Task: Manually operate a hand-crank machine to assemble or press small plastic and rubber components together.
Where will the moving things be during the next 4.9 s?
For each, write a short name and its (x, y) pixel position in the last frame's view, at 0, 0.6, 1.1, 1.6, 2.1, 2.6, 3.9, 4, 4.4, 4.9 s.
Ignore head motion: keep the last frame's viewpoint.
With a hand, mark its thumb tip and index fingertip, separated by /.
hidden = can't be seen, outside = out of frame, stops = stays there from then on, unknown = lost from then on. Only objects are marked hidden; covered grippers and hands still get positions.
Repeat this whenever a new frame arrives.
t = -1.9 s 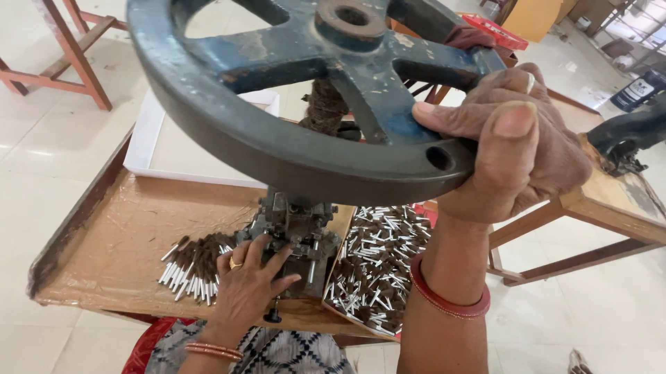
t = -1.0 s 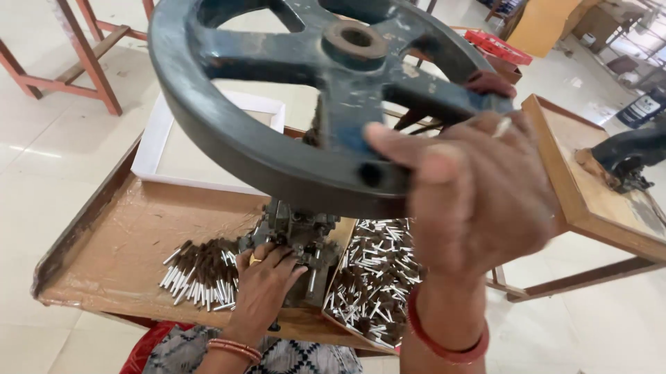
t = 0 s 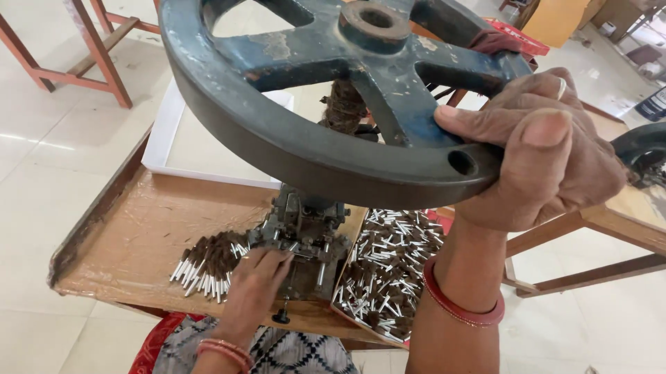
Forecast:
large blue metal press handwheel: (373, 34) (380, 38) (380, 41) (365, 41) (367, 32) (386, 42) (374, 29) (368, 37) (371, 35) (378, 36)
left hand: (289, 260)/(285, 254) (309, 285)/(298, 250) (309, 268)/(300, 249) (242, 264)/(233, 274) (163, 279)/(158, 278) (297, 263)/(292, 259) (348, 276)/(361, 262) (343, 279)/(329, 280) (178, 255)/(173, 255) (299, 254)/(293, 250)
right hand: (551, 125)/(468, 110) (548, 119)/(465, 115) (396, 138)/(369, 132) (542, 110)/(470, 115) (553, 111)/(497, 94) (547, 118)/(467, 116) (563, 116)/(500, 106) (571, 105)/(486, 130) (522, 119)/(458, 110) (561, 114)/(474, 107)

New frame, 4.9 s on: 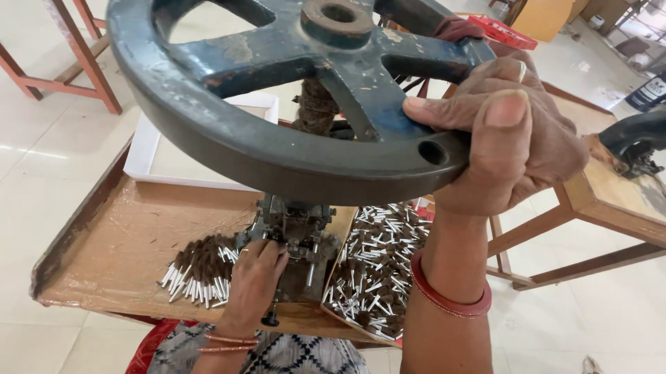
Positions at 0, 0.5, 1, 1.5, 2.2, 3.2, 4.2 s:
large blue metal press handwheel: (336, 29) (341, 28) (335, 20) (320, 22) (334, 35) (313, 22) (332, 31)
left hand: (286, 254)/(280, 251) (294, 286)/(284, 252) (297, 262)/(292, 252) (168, 270)/(162, 271) (285, 261)/(277, 256) (291, 258)/(287, 247) (192, 253)/(189, 248)
right hand: (521, 105)/(439, 100) (509, 110)/(437, 110) (496, 108)/(431, 123) (483, 109)/(441, 116) (511, 113)/(438, 108) (468, 97)/(409, 117) (501, 114)/(433, 113)

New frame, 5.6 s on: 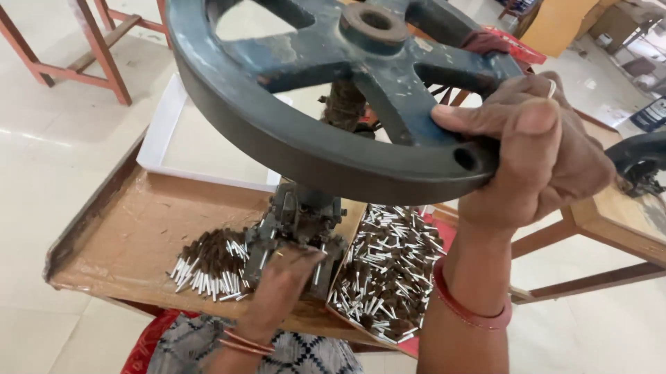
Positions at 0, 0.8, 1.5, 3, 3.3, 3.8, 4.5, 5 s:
large blue metal press handwheel: (373, 35) (398, 43) (405, 56) (398, 46) (399, 49) (403, 53) (384, 47) (384, 44)
left hand: (307, 262)/(321, 251) (193, 256)/(187, 254) (316, 284)/(304, 247) (225, 255)/(220, 247) (304, 259)/(297, 252) (307, 285)/(304, 252) (316, 281)/(314, 279) (233, 261)/(229, 255)
right hand: (543, 110)/(474, 120) (566, 124)/(486, 124) (557, 136)/(480, 127) (569, 135)/(483, 129) (584, 135)/(497, 124) (497, 133)/(450, 162) (540, 137)/(480, 136) (554, 122)/(474, 126)

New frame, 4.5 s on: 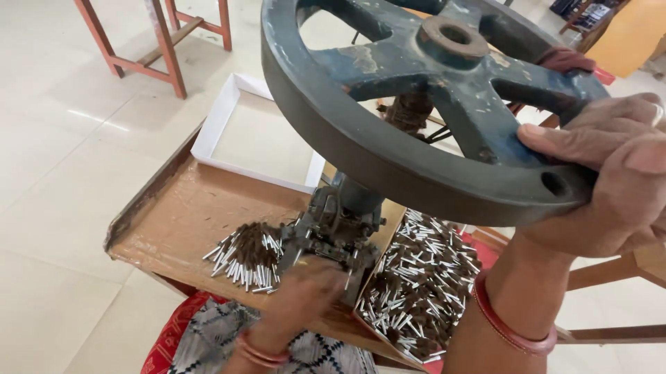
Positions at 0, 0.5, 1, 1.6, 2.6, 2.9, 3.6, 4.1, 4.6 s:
large blue metal press handwheel: (451, 49) (455, 45) (471, 45) (468, 65) (458, 47) (459, 48) (481, 50) (462, 59) (466, 65)
left hand: (345, 281)/(343, 278) (266, 253)/(262, 246) (343, 278)/(326, 244) (338, 270)/(337, 248) (213, 259)/(205, 254) (274, 255)/(271, 248) (343, 284)/(336, 250) (335, 271)/(327, 256) (325, 268)/(314, 273)
right hand: (624, 151)/(546, 146) (649, 135)/(543, 135) (656, 144)/(549, 124) (378, 105)/(386, 149) (579, 140)/(551, 135) (654, 152)/(555, 137) outside/(557, 136) (417, 132)/(405, 125) (605, 138)/(522, 135)

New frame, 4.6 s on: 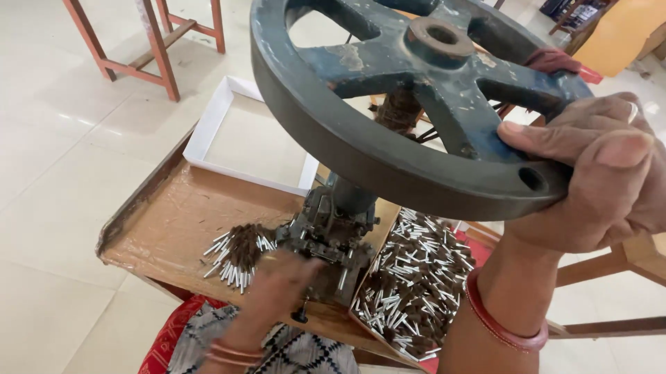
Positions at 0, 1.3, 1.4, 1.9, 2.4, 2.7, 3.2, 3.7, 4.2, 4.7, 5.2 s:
large blue metal press handwheel: (438, 50) (459, 35) (452, 48) (413, 27) (428, 31) (434, 28) (447, 27) (413, 28) (429, 27) (432, 34) (441, 17)
left hand: (313, 264)/(303, 270) (328, 271)/(325, 245) (329, 268)/(326, 249) (355, 268)/(369, 258) (211, 234)/(209, 229) (314, 251)/(308, 246) (327, 278)/(320, 243) (317, 256)/(320, 241) (215, 242)/(212, 238) (317, 255)/(311, 250) (323, 273)/(316, 239)
right hand: (578, 121)/(497, 121) (613, 123)/(505, 135) (515, 118)/(459, 156) (605, 134)/(547, 106) (599, 122)/(523, 113) (592, 122)/(531, 110) (643, 126)/(541, 115) (561, 139)/(479, 146) (602, 121)/(526, 107) (646, 122)/(541, 124) (615, 116)/(521, 132)

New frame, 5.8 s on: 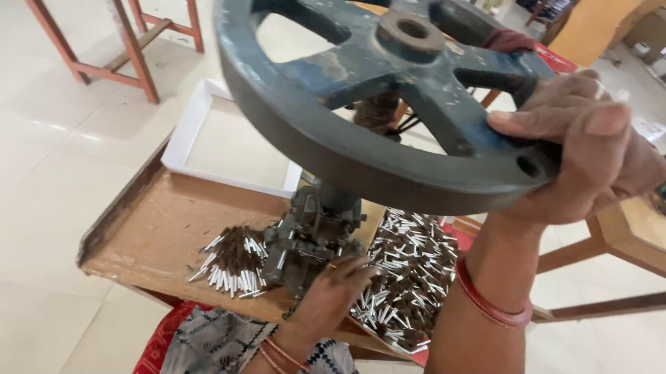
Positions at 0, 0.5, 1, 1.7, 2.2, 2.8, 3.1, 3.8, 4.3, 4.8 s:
large blue metal press handwheel: (409, 44) (420, 35) (421, 38) (423, 37) (451, 39) (425, 40) (416, 37) (437, 44) (437, 50) (417, 50)
left hand: (362, 280)/(375, 268) (208, 240)/(204, 239) (317, 255)/(309, 249) (321, 274)/(318, 247) (326, 266)/(321, 245) (227, 259)/(219, 256) (191, 271)/(189, 269) (320, 252)/(312, 248) (324, 283)/(320, 249) (323, 268)/(317, 254)
right hand: (610, 127)/(533, 136) (606, 124)/(527, 118) (619, 119)/(525, 115) (600, 138)/(518, 125) (594, 134)/(516, 140) (579, 125)/(496, 131) (547, 125)/(493, 117) (578, 125)/(497, 129) (577, 145)/(501, 134) (304, 87)/(342, 102)

